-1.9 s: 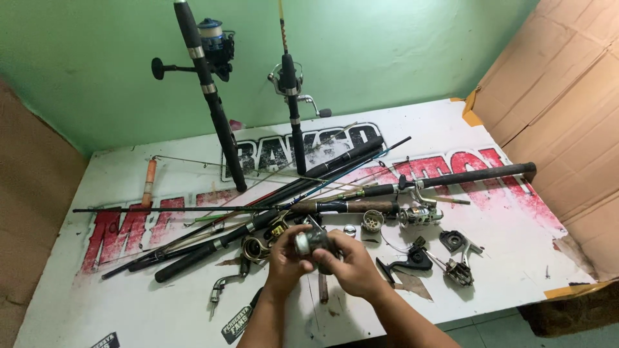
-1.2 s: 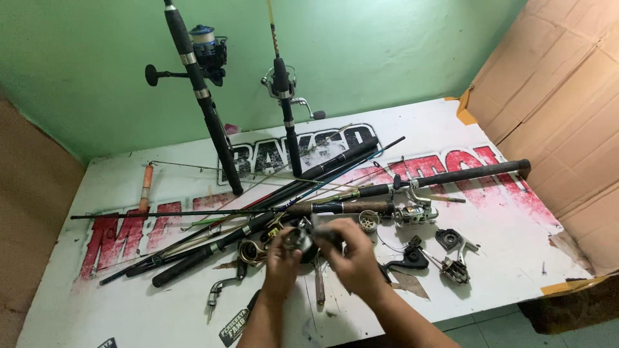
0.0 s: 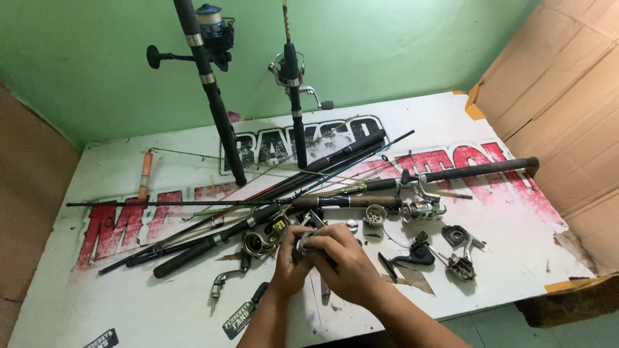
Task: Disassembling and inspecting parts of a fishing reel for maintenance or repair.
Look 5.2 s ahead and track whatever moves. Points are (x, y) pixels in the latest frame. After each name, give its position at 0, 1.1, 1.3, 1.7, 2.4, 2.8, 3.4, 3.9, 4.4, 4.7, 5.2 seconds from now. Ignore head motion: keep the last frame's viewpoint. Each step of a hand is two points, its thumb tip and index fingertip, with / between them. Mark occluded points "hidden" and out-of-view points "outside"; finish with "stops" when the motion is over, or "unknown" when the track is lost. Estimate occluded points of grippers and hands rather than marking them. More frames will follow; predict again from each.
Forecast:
silver reel spool: (303, 246) (307, 240) (302, 240) (300, 239) (302, 243) (303, 240) (306, 251) (307, 259) (306, 257) (306, 258) (312, 253)
small gray cloth: (323, 253) (335, 241) (332, 250) (334, 250) (331, 241) (336, 247) (338, 245) (336, 253) (333, 256) (332, 251) (340, 240)
left hand: (316, 253)/(312, 235) (310, 259)/(307, 232) (316, 249)/(305, 227) (313, 253)/(303, 226) (323, 251)/(311, 228) (321, 250)/(308, 226) (312, 267)/(308, 238) (326, 269)/(315, 242) (327, 269)/(317, 244) (324, 268)/(314, 241) (321, 271)/(312, 242)
right hand: (313, 255)/(308, 241) (333, 247)/(334, 234) (329, 257)/(327, 241) (329, 260)/(329, 248) (331, 242)/(330, 229) (332, 250)/(331, 239) (341, 245)/(332, 239) (338, 251)/(328, 240) (334, 255)/(329, 244) (333, 256)/(326, 242) (336, 248)/(330, 238)

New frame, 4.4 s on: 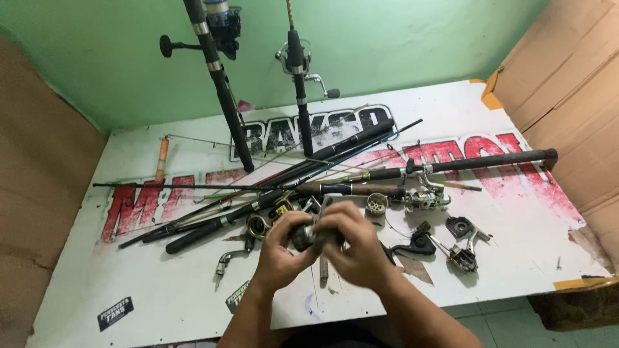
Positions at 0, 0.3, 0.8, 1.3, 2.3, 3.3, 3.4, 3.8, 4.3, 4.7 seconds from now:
small gray cloth: (326, 236) (326, 231) (337, 222) (329, 227) (333, 230) (320, 232) (325, 237) (322, 235) (323, 236) (326, 223)
left hand: (323, 249)/(314, 225) (320, 248)/(312, 221) (316, 251)/(309, 222) (323, 241)/(311, 215) (303, 247)/(299, 220) (325, 257)/(318, 231) (324, 259)/(319, 232) (321, 256)/(313, 228) (321, 257)/(313, 229) (320, 252)/(311, 223)

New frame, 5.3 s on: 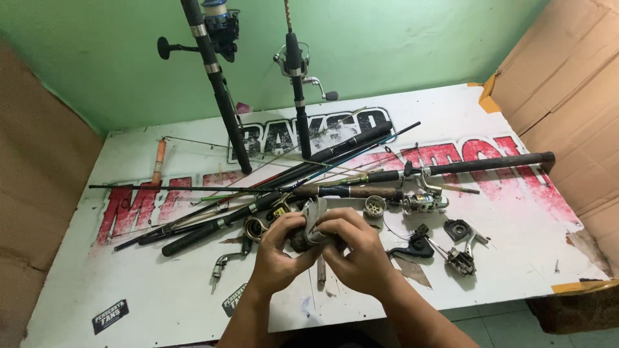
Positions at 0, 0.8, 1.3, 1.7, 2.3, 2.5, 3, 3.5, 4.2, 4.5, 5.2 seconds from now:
silver reel spool: (299, 239) (298, 235) (294, 234) (298, 231) (309, 248) (305, 247) (300, 244) (301, 245) (296, 238) (297, 236) (296, 233)
small gray cloth: (315, 224) (318, 236) (314, 238) (317, 245) (325, 226) (324, 231) (320, 233) (320, 236) (323, 235) (323, 243) (322, 243)
left hand: (320, 251)/(311, 223) (315, 244)/(303, 216) (311, 244)/(300, 216) (309, 243)/(299, 217) (317, 263)/(311, 231) (321, 261)/(314, 231) (322, 259)/(314, 230) (321, 261)/(315, 231) (311, 255)/(304, 227) (303, 250)/(297, 219) (310, 246)/(298, 219)
right hand: (324, 240)/(321, 229) (316, 246)/(317, 231) (317, 248)/(315, 233) (319, 251)/(316, 236) (333, 234)/(325, 223) (330, 241)/(323, 227) (326, 243)/(323, 227) (327, 244)/(324, 230) (328, 245)/(325, 231) (319, 248)/(321, 236) (316, 251)/(321, 239)

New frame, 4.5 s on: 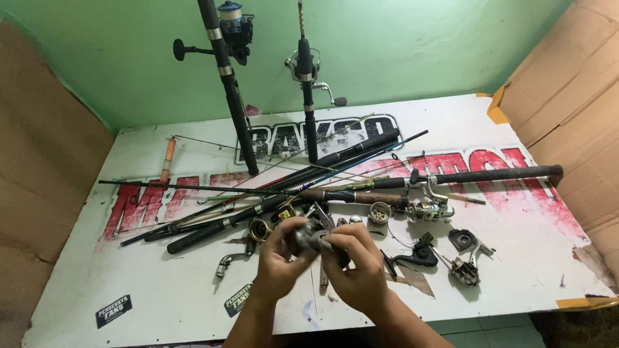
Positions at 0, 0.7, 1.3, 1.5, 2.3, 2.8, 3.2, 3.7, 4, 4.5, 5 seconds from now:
silver reel spool: (303, 239) (301, 236) (303, 234) (310, 248) (302, 243) (301, 247) (302, 248) (301, 233) (302, 244) (304, 242) (315, 254)
small gray cloth: (329, 246) (328, 246) (331, 237) (325, 231) (324, 235) (324, 239) (324, 237) (330, 251) (321, 242) (325, 248) (339, 237)
left hand: (308, 252)/(303, 221) (315, 249)/(305, 221) (309, 250)/(301, 223) (317, 260)/(309, 230) (317, 258)/(309, 231) (318, 263)/(311, 234) (317, 263)/(311, 234) (303, 247)/(296, 220) (321, 256)/(312, 228) (319, 252)/(307, 224) (320, 267)/(315, 237)
right hand: (325, 251)/(328, 239) (322, 253)/(327, 241) (332, 243)/(332, 232) (328, 234)/(327, 227) (325, 245)/(323, 229) (327, 244)/(323, 232) (324, 247)/(320, 236) (328, 254)/(325, 241) (321, 250)/(322, 237) (325, 255)/(323, 243) (344, 243)/(338, 230)

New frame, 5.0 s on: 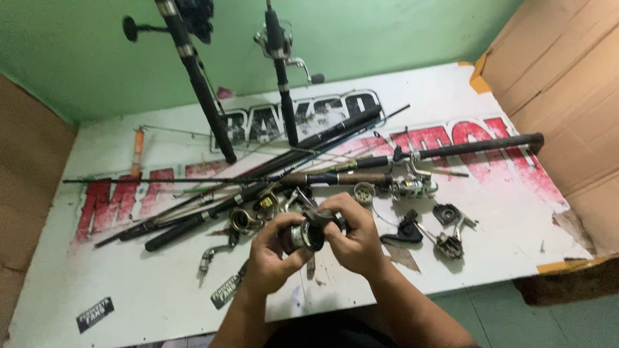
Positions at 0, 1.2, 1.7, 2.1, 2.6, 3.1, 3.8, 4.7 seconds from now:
silver reel spool: (302, 237) (290, 241) (293, 224) (295, 233) (283, 237) (283, 239) (289, 244) (286, 235)
small gray cloth: (325, 218) (308, 228) (308, 236) (315, 218) (300, 223) (302, 228) (309, 234) (304, 235)
left hand: (307, 250)/(301, 220) (312, 255)/(305, 224) (301, 241)/(291, 211) (301, 250)/(292, 218) (306, 248)/(292, 218) (307, 252)/(295, 222) (310, 256)/(299, 227) (302, 247)/(292, 218)
right hand: (331, 224)/(324, 212) (318, 250)/(313, 235) (316, 246)/(312, 233) (327, 227)/(320, 214) (311, 249)/(303, 232) (312, 252)/(311, 240) (317, 239)/(312, 228) (310, 249)/(310, 240)

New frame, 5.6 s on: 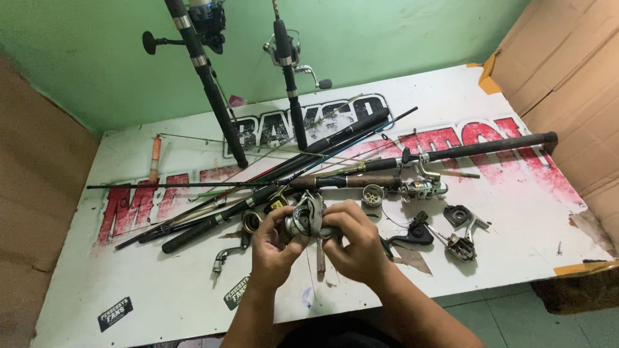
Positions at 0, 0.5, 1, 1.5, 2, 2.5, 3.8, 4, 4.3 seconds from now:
silver reel spool: (297, 223) (291, 236) (302, 237) (307, 243) (305, 241) (297, 234) (301, 225) (301, 226) (297, 230)
small gray cloth: (317, 218) (301, 222) (344, 216) (322, 226) (324, 225) (324, 230) (314, 239) stops
left hand: (303, 240)/(295, 210) (314, 249)/(307, 222) (305, 253)/(303, 225) (314, 260)/(311, 228) (311, 257)/(311, 226) (308, 250)/(301, 222) (311, 240)/(298, 214) stops
right hand: (329, 237)/(327, 223) (320, 240)/(313, 227) (347, 211)/(343, 205) (323, 229)/(319, 223) (329, 237)/(324, 220) (330, 245)/(328, 229) (319, 249)/(315, 236) (324, 249)/(320, 238) (324, 249)/(323, 237)

